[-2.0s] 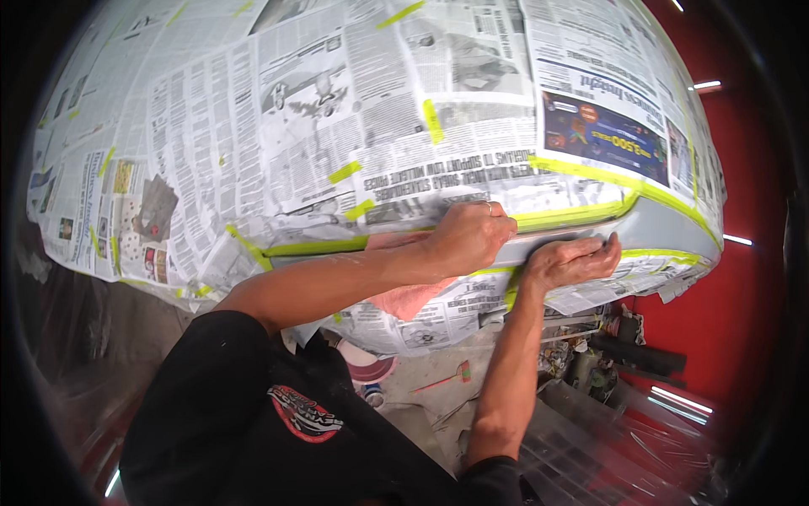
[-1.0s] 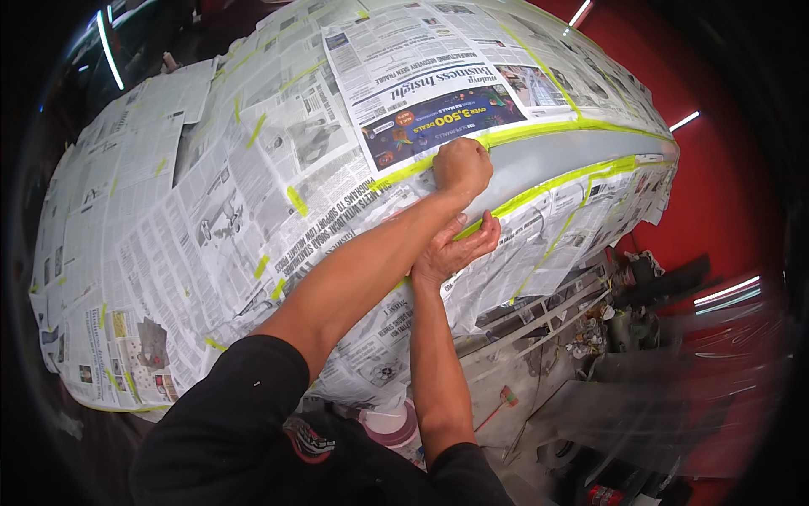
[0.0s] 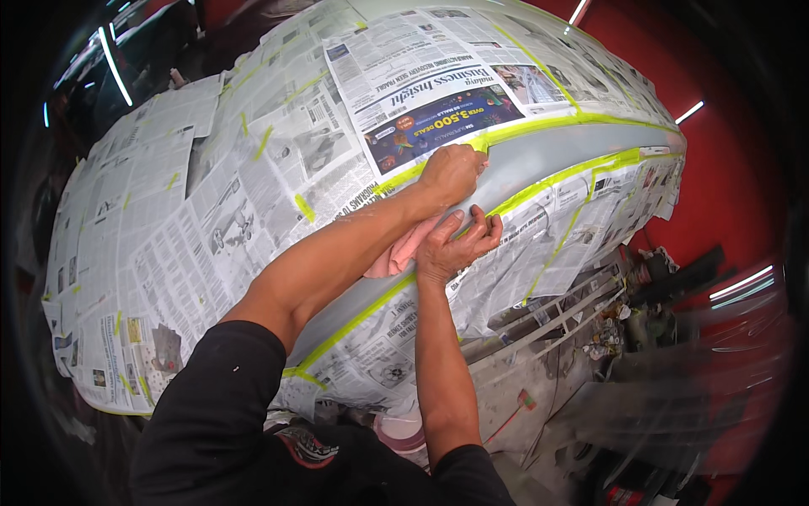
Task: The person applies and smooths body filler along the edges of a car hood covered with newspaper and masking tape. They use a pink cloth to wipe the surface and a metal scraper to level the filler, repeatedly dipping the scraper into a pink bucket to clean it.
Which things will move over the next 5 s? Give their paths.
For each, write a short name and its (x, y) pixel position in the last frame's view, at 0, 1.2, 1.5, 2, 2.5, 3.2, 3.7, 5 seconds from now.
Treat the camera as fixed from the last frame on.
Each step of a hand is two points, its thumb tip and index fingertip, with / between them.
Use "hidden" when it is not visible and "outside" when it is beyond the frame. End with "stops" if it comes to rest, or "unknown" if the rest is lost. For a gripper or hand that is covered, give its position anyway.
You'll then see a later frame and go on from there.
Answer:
pink cloth: (402, 250) (355, 276) (283, 333) (264, 382) (300, 439) (313, 464) (379, 491) outside
left hand: (481, 168)/(479, 165) (363, 301)/(364, 281) (296, 360)/(292, 343) (263, 380)/(263, 367) (303, 430)/(311, 406) (296, 454)/(317, 421) outside/(373, 500) outside
right hand: (459, 213)/(478, 210) (483, 216)/(492, 208) (491, 212)/(499, 205) (489, 205)/(500, 201) (436, 280)/(454, 269) (321, 455)/(323, 443) outside outside

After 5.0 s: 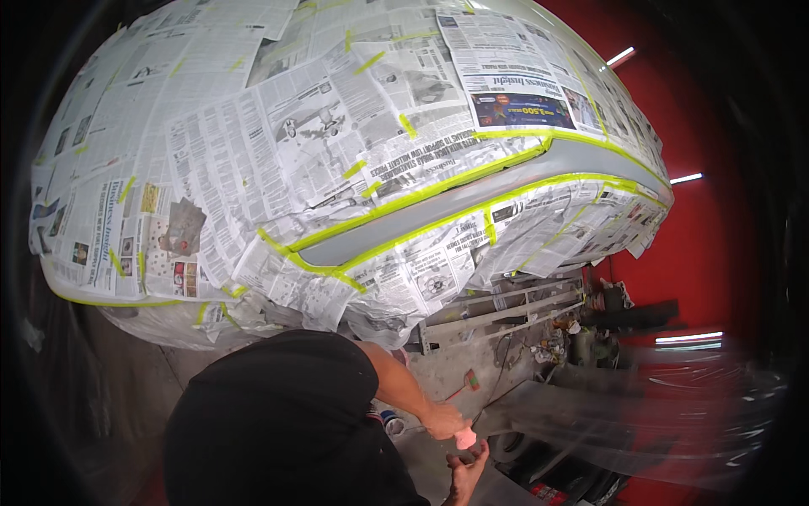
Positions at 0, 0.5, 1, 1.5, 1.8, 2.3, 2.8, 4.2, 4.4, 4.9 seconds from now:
pink cloth: (465, 438) (433, 465) (459, 459) (405, 441) (380, 431) (399, 398) (412, 368) (366, 227) (323, 238) (267, 307)
left hand: (455, 436)/(450, 433) (426, 486)/(424, 472) (453, 452)/(464, 448) (307, 381)/(308, 374) (238, 366)/(246, 378) (241, 373)/(232, 380) (288, 310)/(282, 295) (254, 372)/(250, 373) (249, 378)/(247, 379) (246, 305)/(257, 298)
right hand: (454, 456)/(476, 445) (444, 463)/(455, 467) (452, 458)/(457, 454) (381, 456)/(389, 456) (377, 436)/(386, 433) (399, 389)/(411, 393) (422, 346)/(426, 349) (336, 262)/(341, 242) (310, 276)/(310, 255) (276, 289)/(277, 276)

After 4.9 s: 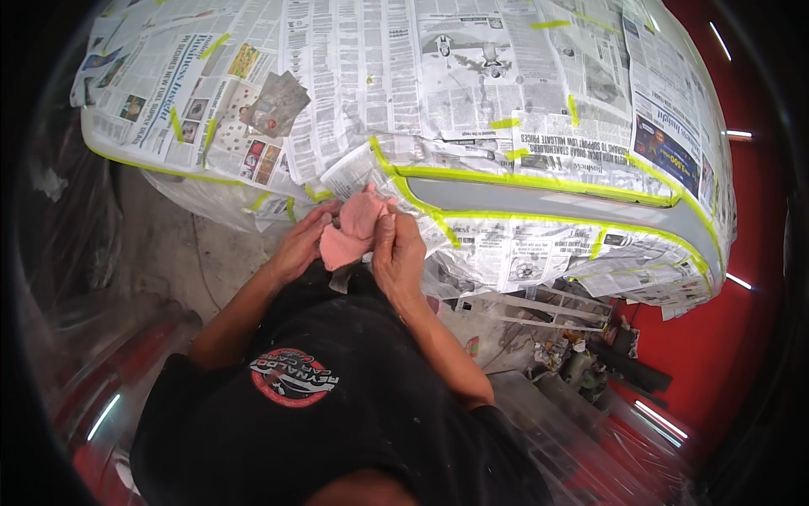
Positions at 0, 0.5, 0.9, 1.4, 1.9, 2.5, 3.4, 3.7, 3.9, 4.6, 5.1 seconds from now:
pink cloth: (354, 229) (358, 273) (348, 288) (322, 286) (321, 285) (506, 267) (668, 241) (637, 244) (613, 246) (677, 260) (673, 251)
small gray sandpaper piece: hidden hidden hidden hidden hidden (540, 262) hidden hidden hidden hidden (689, 211)
left hand: (326, 216)/(340, 210) (353, 255)/(352, 265) (341, 279)/(334, 287) (315, 272)/(314, 285) (314, 269)/(313, 281) (414, 171)/(414, 151) (341, 85)/(325, 63) unknown
right hand: (382, 219)/(384, 203) (499, 230)/(533, 207) (447, 230)/(470, 189) (537, 228)/(557, 193) (447, 221)/(454, 188) (522, 258)/(534, 249) (687, 210)/(690, 211) (669, 214)/(670, 214) (640, 212)/(635, 217) (689, 216)/(691, 217) (688, 208)/(689, 207)

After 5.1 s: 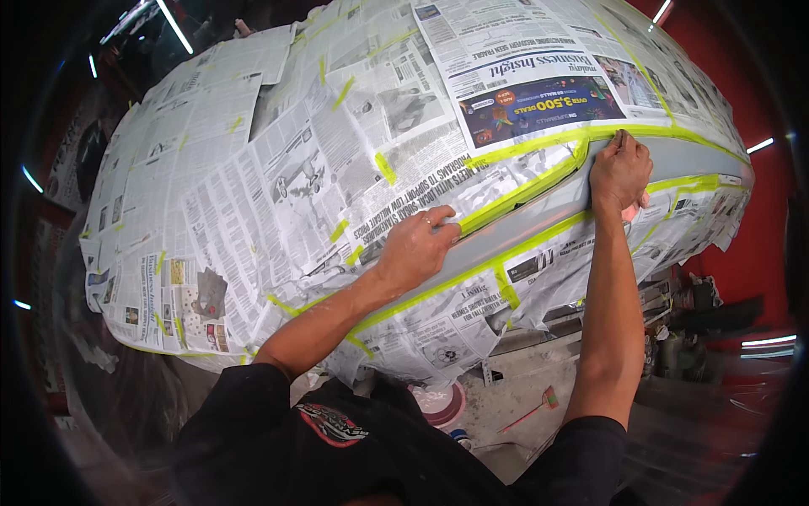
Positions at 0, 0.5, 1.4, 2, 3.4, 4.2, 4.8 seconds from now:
pink cloth: (636, 206) (629, 210) (629, 206) (628, 205) (573, 168) (373, 297) (408, 364)
left hand: (450, 242)/(451, 236) (561, 171)/(550, 160) (574, 166)/(564, 146) (562, 163)/(565, 140) (332, 418)/(327, 405) (291, 419)/(287, 406) (235, 290)/(217, 281)
right hand: (615, 136)/(619, 133) (617, 142)/(621, 139) (612, 138)/(614, 137) (613, 138)/(617, 135) (532, 176)/(542, 181) (351, 299)/(353, 300) (432, 360)/(426, 349)

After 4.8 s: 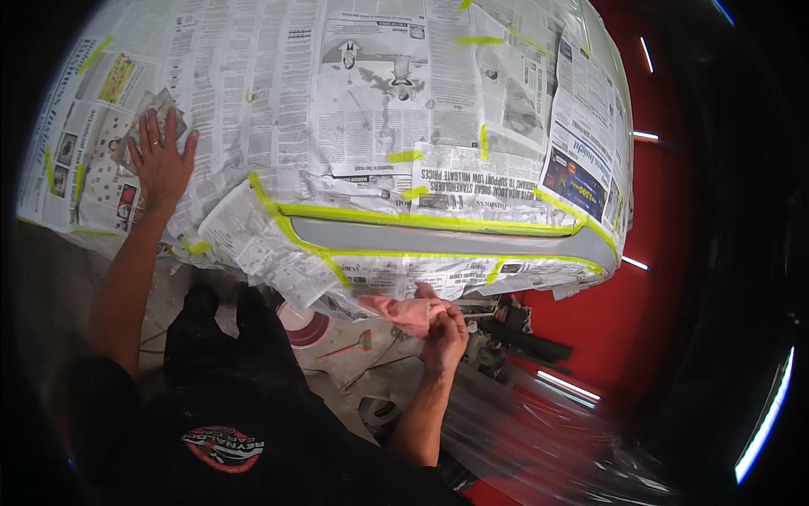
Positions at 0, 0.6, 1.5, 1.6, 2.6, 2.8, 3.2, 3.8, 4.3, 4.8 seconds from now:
pink cloth: (410, 311) (475, 280) (499, 282) (518, 278) (524, 286) (522, 288) (522, 285) (517, 286) (517, 290) (513, 291)
right hand: (440, 315)/(434, 304) (522, 268)/(523, 271) (557, 266)/(556, 264) (579, 264)/(571, 263) (575, 254)/(573, 255) (575, 254)/(572, 257) (571, 244)/(569, 248) (565, 245)/(569, 249) (573, 247)/(574, 251) (573, 251)/(572, 253)

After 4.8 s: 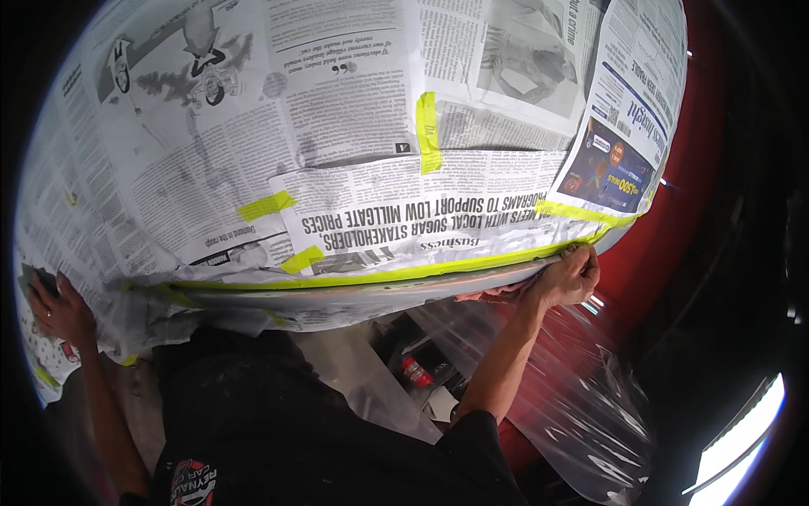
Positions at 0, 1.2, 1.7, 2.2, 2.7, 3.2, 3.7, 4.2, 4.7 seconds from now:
pink cloth: (493, 293) (375, 288) (261, 319) (195, 324) (277, 305) (294, 303) (278, 311) (274, 307) (270, 304)
left hand: (56, 273)/(34, 270) (67, 257)/(40, 255) (70, 254)/(42, 248) (70, 252)/(42, 248) (68, 255)/(41, 255) (57, 264)/(34, 254) unknown
right hand: (588, 251)/(586, 247) (424, 260)/(430, 253) (246, 273)/(246, 269) (180, 283)/(187, 280) (369, 278)/(399, 274) (357, 257)/(390, 257) (371, 271)/(398, 266) (374, 273)/(399, 266) (366, 263)/(395, 260)

